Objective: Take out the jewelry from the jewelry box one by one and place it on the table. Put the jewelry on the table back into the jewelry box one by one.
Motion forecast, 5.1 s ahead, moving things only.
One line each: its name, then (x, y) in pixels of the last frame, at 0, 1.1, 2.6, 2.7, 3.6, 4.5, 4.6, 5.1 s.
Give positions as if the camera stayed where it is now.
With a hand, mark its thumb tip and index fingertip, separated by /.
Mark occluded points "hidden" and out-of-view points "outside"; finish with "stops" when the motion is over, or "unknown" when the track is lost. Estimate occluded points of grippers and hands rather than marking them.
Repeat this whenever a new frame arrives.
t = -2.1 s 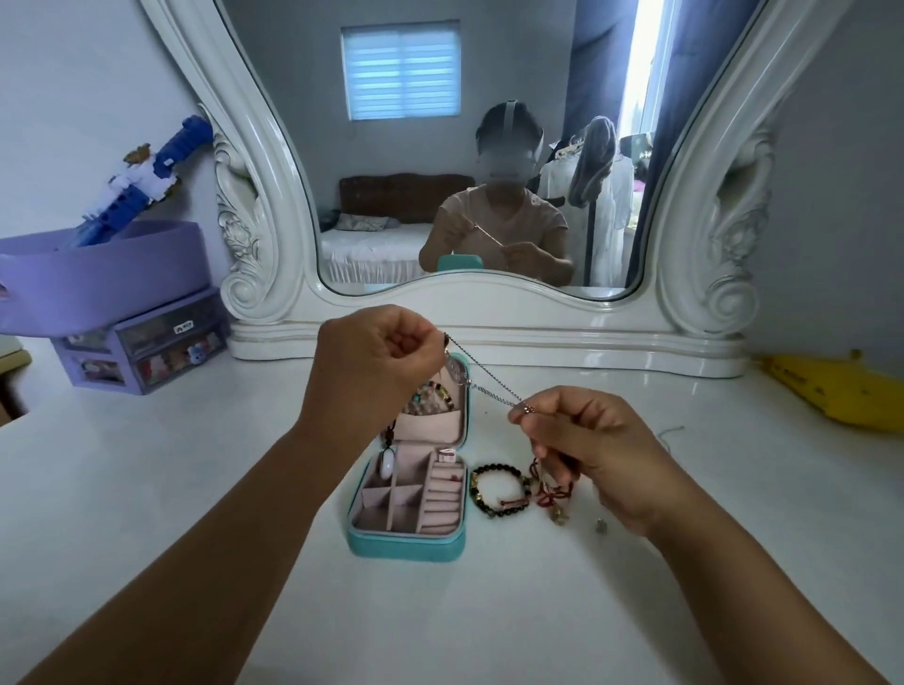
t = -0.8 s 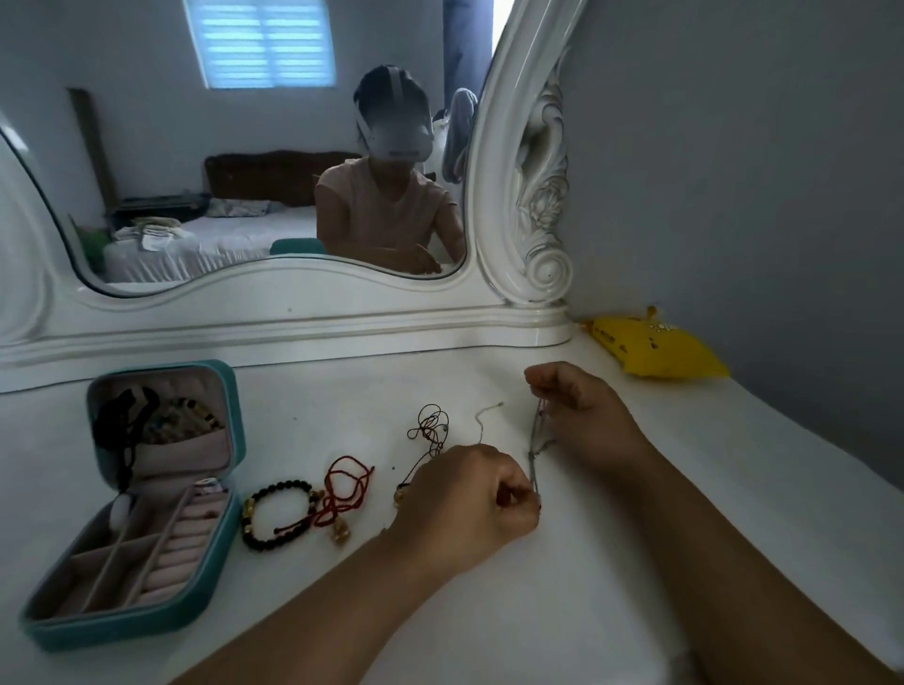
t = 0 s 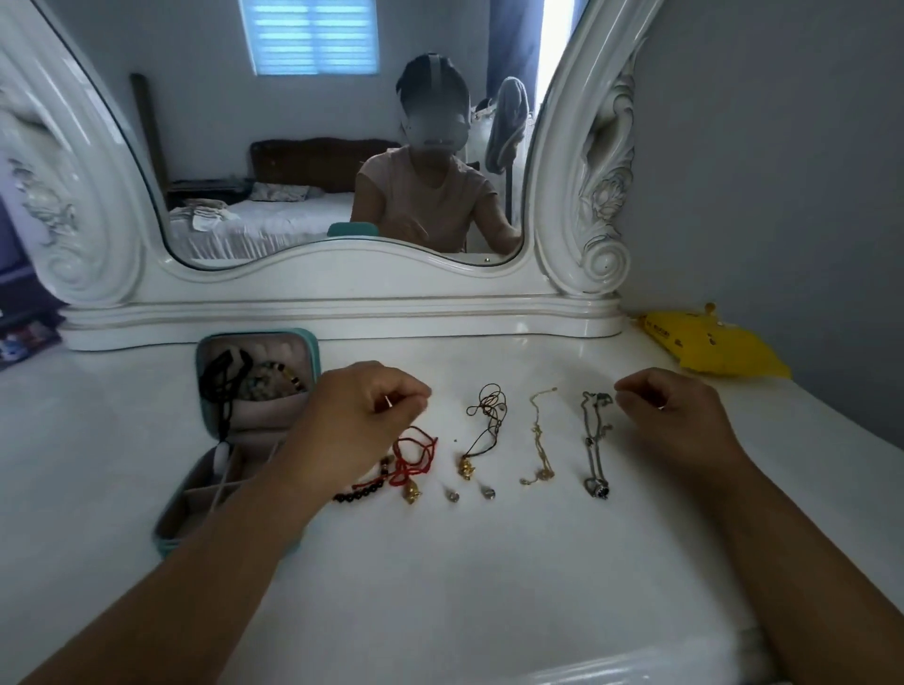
thin dark cord necklace with gold pendant: (483, 425) (483, 425) (483, 425) (483, 425) (422, 453) (395, 461) (387, 437) (309, 372)
left hand: (421, 399)/(439, 397) (329, 477)/(353, 473) (383, 463)/(418, 457) (409, 456)/(456, 443) (399, 495)/(407, 494) (377, 466)/(373, 471) (366, 418)/(366, 423) (178, 298)/(187, 307)
right hand: (620, 393)/(612, 391) (453, 438)/(440, 442) (568, 430)/(541, 428) (574, 432)/(546, 429) (454, 487)/(427, 482) (364, 480)/(348, 442) (347, 451)/(336, 400) (321, 380)/(304, 395)

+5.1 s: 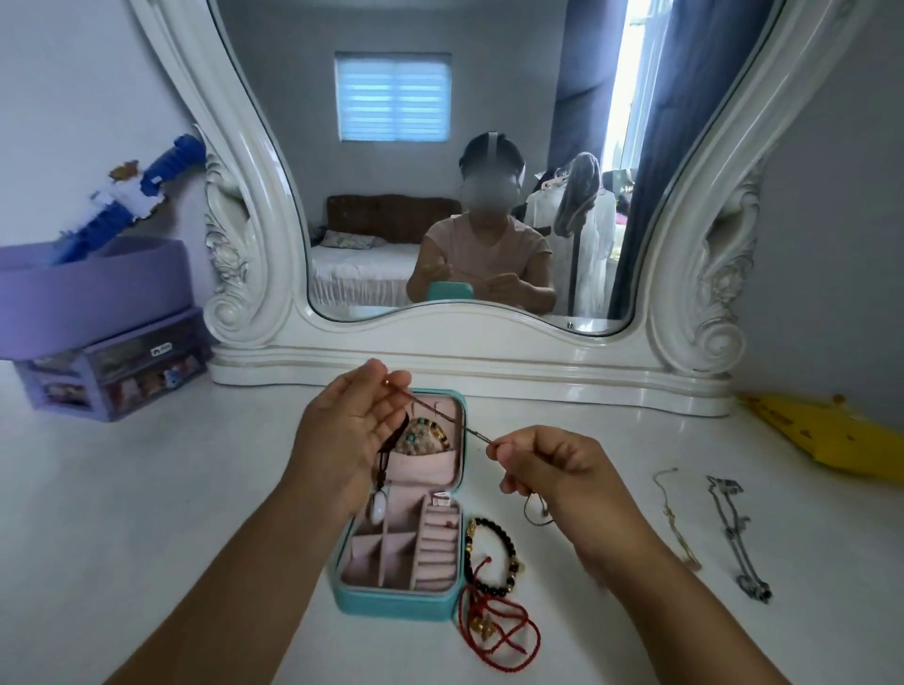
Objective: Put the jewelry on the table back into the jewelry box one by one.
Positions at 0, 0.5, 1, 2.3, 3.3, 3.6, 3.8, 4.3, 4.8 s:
black beaded bracelet: (490, 556) (490, 556) (490, 556) hidden (487, 548) (507, 529) (460, 498) (397, 458) (388, 507)
thin dark cord necklace with gold pendant: (473, 434) (400, 465) (380, 476) (400, 512) hidden hidden hidden hidden hidden
left hand: (379, 359)/(390, 368) (407, 442)/(414, 448) (385, 474)/(392, 437) (379, 505)/(399, 503) (402, 512)/(409, 515) (424, 492)/(428, 493) (466, 514)/(471, 474) (402, 465)/(416, 429) (412, 550)/(422, 515)
right hand: (499, 445)/(489, 459) (409, 454)/(404, 462) (399, 451)/(390, 443) (413, 503)/(384, 504) (498, 553)/(493, 552) (507, 484)/(502, 495) (457, 460)/(446, 455) (395, 493)/(406, 504) (392, 518)/(369, 482)

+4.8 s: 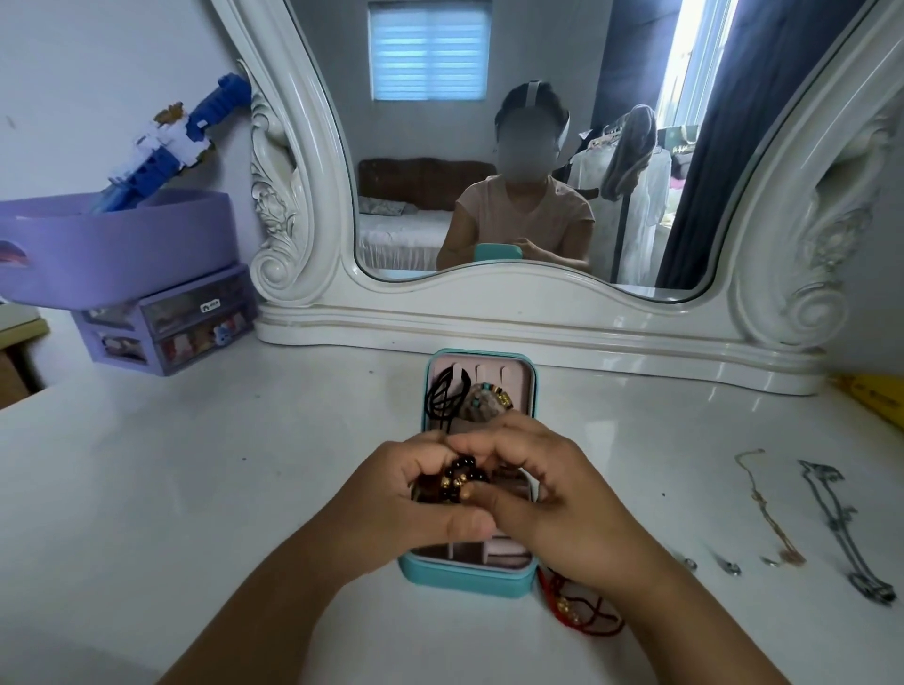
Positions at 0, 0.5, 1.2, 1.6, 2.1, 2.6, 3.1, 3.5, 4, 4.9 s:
black beaded bracelet: (459, 477) (451, 477) (425, 530) (427, 535) stops
red cord necklace with gold pendant: (578, 606) (578, 606) (578, 606) (578, 606) (572, 600) (585, 569) (563, 447) (478, 447) (469, 497) (460, 509)
left hand: (490, 526)/(496, 488) (450, 486)/(446, 458) (433, 474)/(428, 487) (434, 528)/(456, 527) (454, 499)/(433, 520) (456, 465)/(449, 486) (579, 507)/(579, 482) (481, 464)/(472, 426) (468, 487)/(481, 476) (485, 526)/(506, 487)
right hand: (464, 490)/(440, 449) (450, 468)/(478, 494) (475, 469)/(472, 482) (506, 437)/(500, 450) (576, 646)/(564, 618) (598, 527)/(604, 545) (577, 406)/(577, 420) (504, 446)/(509, 452) (485, 508)/(472, 508) (554, 434)/(546, 451)

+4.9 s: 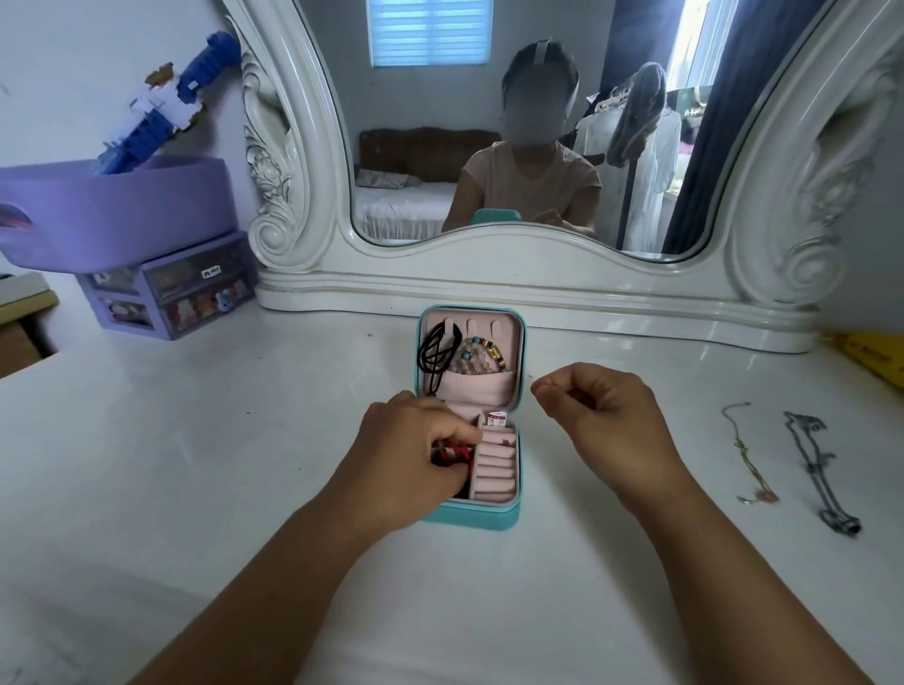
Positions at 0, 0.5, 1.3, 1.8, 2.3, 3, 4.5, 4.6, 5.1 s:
silver chain necklace: (819, 473) (819, 473) (819, 473) (819, 473) (819, 473) (819, 473) (840, 458) (844, 466) outside
red cord necklace with gold pendant: (451, 453) (461, 485) (455, 479) stops
thin gold chain: (746, 455) (746, 455) (746, 455) (746, 455) (746, 455) (746, 455) (746, 455) (746, 455) (902, 547)
small silver earring: (666, 501) (666, 501) (666, 501) (666, 501) (666, 501) (689, 505) hidden hidden outside
left hand: (473, 468)/(494, 432) (457, 473)/(473, 477) (467, 465)/(484, 451) (469, 467)/(478, 463) (692, 515)/(678, 464) (687, 497)/(702, 502) (799, 505)/(818, 515) (842, 521)/(857, 533) outside
right hand: (541, 383)/(532, 397) (542, 381)/(538, 399) (544, 388)/(540, 406) (530, 403)/(531, 422) (799, 431)/(789, 431) (728, 488)/(719, 501) (858, 511)/(842, 516) (887, 523)/(878, 532) outside

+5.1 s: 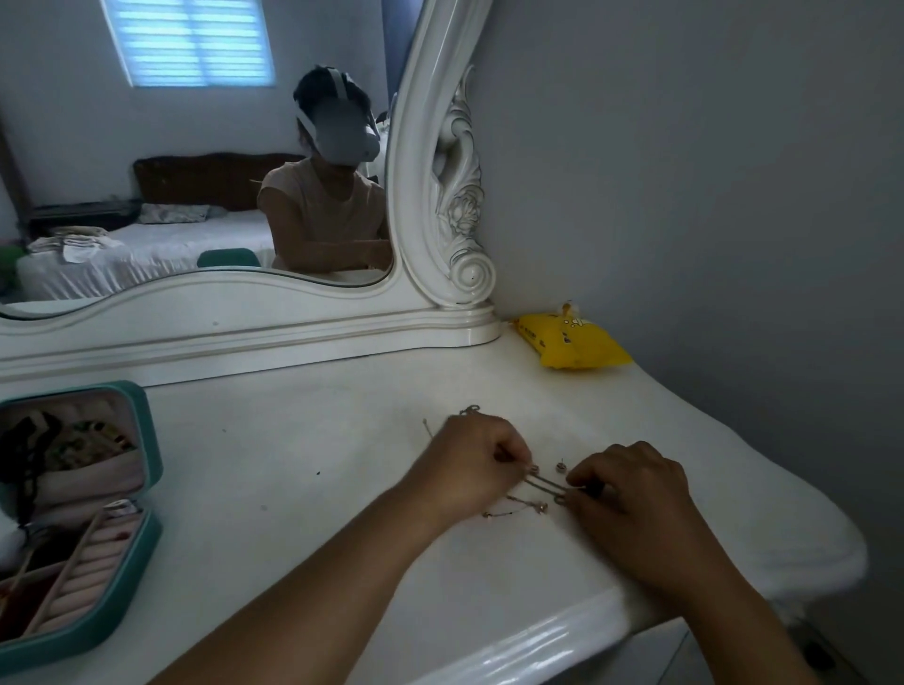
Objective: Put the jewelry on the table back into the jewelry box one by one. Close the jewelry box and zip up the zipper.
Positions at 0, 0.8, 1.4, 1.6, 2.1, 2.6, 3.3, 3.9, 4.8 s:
teal jewelry box: (68, 534) (68, 534) (68, 534) (68, 534) (74, 538) (84, 567) (108, 568) (113, 595) (101, 599)
silver chain necklace: (544, 482) (522, 461) (485, 430) stops
thin gold chain: (511, 497) (518, 470) (427, 429) stops
left hand: (519, 462)/(532, 461) (501, 430)/(510, 416) (395, 485)/(405, 469) (216, 527)/(224, 517) outside outside outside/(22, 529) outside/(35, 545) outside/(29, 548)
right hand: (564, 483)/(559, 478) (555, 488)/(552, 494) (401, 489)/(406, 474) (255, 500)/(261, 487) (32, 465)/(114, 369) (84, 474)/(72, 486) (165, 509)/(91, 512) (166, 533)/(122, 540) (147, 543)/(118, 543)

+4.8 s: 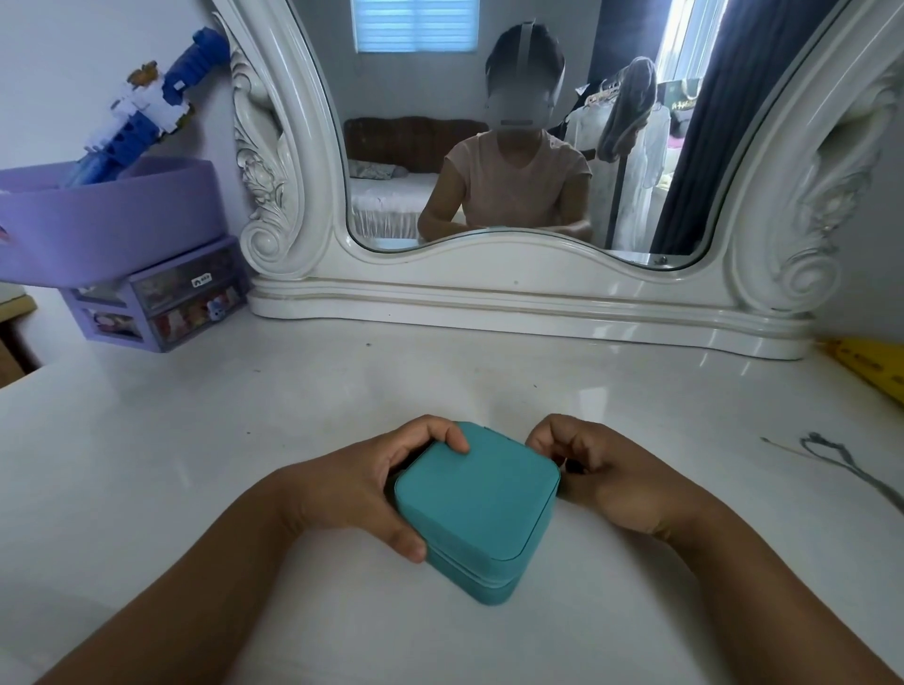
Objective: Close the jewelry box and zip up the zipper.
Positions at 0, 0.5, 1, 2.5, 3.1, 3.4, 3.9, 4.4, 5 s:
teal jewelry box: (477, 508) (474, 498) (452, 465) (443, 421) (474, 428) (500, 408) (510, 396) stops
left hand: (426, 557)/(472, 454) (427, 551)/(466, 447) (412, 521)/(439, 406) (429, 480)/(416, 391) (471, 491)/(451, 399) (480, 460)/(451, 373) (483, 447)/(448, 435) (474, 457)/(452, 459) (473, 441)/(469, 444)
right hand: (536, 477)/(527, 472) (544, 463)/(540, 480) (535, 431)/(503, 434) (520, 451)/(507, 458) (490, 426)/(508, 379) (504, 408)/(532, 348) (513, 388)/(556, 358) (505, 390)/(550, 364) (515, 386)/(557, 362)

